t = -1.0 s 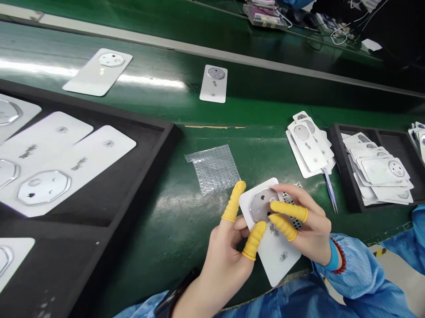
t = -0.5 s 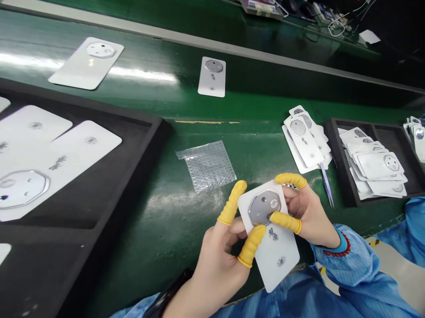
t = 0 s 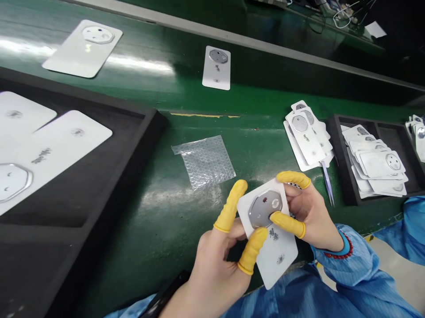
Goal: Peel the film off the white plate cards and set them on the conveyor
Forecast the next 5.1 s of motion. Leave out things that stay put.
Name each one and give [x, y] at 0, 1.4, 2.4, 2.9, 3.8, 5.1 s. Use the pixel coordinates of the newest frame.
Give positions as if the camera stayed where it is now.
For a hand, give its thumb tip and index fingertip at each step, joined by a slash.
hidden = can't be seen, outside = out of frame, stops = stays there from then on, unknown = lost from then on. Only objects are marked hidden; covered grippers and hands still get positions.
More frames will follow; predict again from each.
white plate card with camera ring: [268, 233] [267, 240] [262, 232] [254, 237] [256, 229] [223, 202]
white plate card with camera ring: [216, 68] [216, 68] [216, 68] [216, 68] [216, 68] [272, 70]
left hand: [263, 236]/[258, 198] [264, 235]/[249, 186] [270, 225]/[248, 182] [271, 227]/[248, 195] [272, 225]/[258, 194] [216, 177]/[205, 162]
right hand: [271, 220]/[279, 182] [270, 224]/[266, 192] [282, 226]/[259, 200] [276, 226]/[252, 196] [273, 225]/[250, 197] [278, 80]/[280, 81]

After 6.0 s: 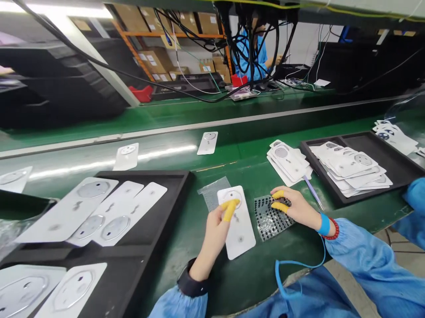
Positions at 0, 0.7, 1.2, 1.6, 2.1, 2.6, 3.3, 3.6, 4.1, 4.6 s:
white plate card with camera ring: [236, 222] [259, 238] [259, 238] [248, 222] [260, 231] [261, 233] [259, 240] [262, 247] [260, 246] [255, 245]
clear sheet of black dot stickers: [274, 216] [261, 212] [262, 209] [265, 205] [258, 197] stops
left hand: [241, 204]/[240, 202] [248, 213]/[248, 219] [243, 214]/[241, 218] [242, 214]/[228, 195] [249, 228]/[253, 228] [247, 233]/[255, 230] [258, 227]/[259, 219] [260, 231]/[260, 236] [260, 228]/[258, 235] [257, 222]/[259, 216]
right hand: [272, 203]/[271, 201] [256, 217]/[250, 219] [264, 217]/[257, 220] [264, 203]/[261, 201] [255, 213]/[251, 212] [255, 214]/[254, 195] [255, 214]/[255, 197] [258, 216]/[253, 203] stops

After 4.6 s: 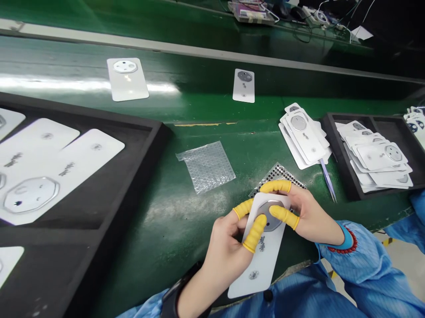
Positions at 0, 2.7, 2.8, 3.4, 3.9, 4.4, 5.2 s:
white plate card with camera ring: [260, 245] [391, 157] [383, 157] [379, 152] stops
white plate card with camera ring: [244, 86] [281, 83] [281, 83] [261, 128] [238, 183] [244, 204] [230, 193]
clear sheet of black dot stickers: [279, 185] [279, 185] [279, 185] [279, 185] [294, 208] [265, 220] [284, 217]
right hand: [270, 209]/[261, 192] [399, 154]/[401, 146] [396, 155]/[399, 147] [290, 187]/[291, 188] [295, 188]/[289, 173] [259, 211]/[251, 209] [278, 204]/[274, 208]

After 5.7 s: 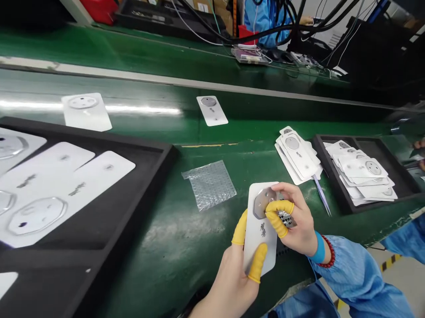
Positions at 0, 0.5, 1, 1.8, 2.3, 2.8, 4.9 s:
white plate card with camera ring: [262, 229] [265, 230] [262, 241] [251, 245] [257, 256] [247, 242] [351, 165]
clear sheet of black dot stickers: [284, 226] [284, 226] [285, 227] [286, 229] [269, 225] [271, 223] [277, 221]
left hand: [258, 247]/[242, 211] [259, 255]/[246, 216] [262, 236]/[253, 211] [251, 218]/[252, 217] [260, 221]/[259, 229] [249, 218]/[247, 212] unknown
right hand: [271, 212]/[268, 211] [273, 213]/[281, 189] [267, 219]/[266, 191] [289, 208]/[284, 204] [262, 225]/[256, 224] [272, 218]/[267, 225] [375, 154]/[371, 151]

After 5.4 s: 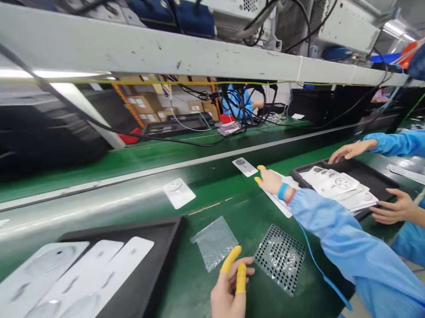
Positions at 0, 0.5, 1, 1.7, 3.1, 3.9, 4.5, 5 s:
white plate card with camera ring: [244, 166] [241, 166] [208, 257] [251, 273] [238, 270] [259, 274] [262, 273] [236, 275]
clear sheet of black dot stickers: [280, 258] [280, 258] [279, 257] [265, 259] [269, 259] [273, 248] [273, 248] [276, 256]
left hand: [243, 265]/[243, 256] [244, 260]/[241, 254] [216, 254]/[205, 237] [260, 262]/[262, 269] [241, 258]/[241, 260] [267, 287]/[261, 262] [268, 282]/[258, 255] [235, 260]/[214, 248]
right hand: [260, 179]/[261, 171] [239, 167]/[243, 164] [276, 265]/[273, 239] [265, 261]/[259, 257] [273, 266]/[265, 272] [264, 255]/[260, 255] [260, 258]/[265, 231] [280, 245]/[276, 237]

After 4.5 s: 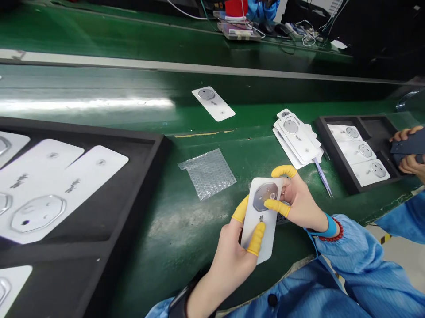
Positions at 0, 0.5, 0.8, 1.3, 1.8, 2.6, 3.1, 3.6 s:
white plate card with camera ring: [262, 219] [231, 214] [249, 227] [251, 219] [251, 219] [246, 205] [263, 228] [268, 234]
clear sheet of black dot stickers: [283, 208] [273, 202] [274, 191] [274, 204] [263, 205] [280, 203] [290, 190] [290, 190]
left hand: [266, 227]/[257, 199] [232, 201]/[205, 181] [248, 206]/[247, 217] [249, 212]/[248, 227] [261, 208]/[258, 214] [249, 207]/[202, 181] [261, 222]/[261, 219] [265, 231]/[266, 227]
right hand: [264, 207]/[272, 179] [280, 194]/[278, 185] [288, 191]/[285, 189] [285, 196]/[278, 192] [261, 209]/[255, 208] [276, 195]/[275, 198] [260, 207]/[256, 207] [258, 211]/[257, 185]

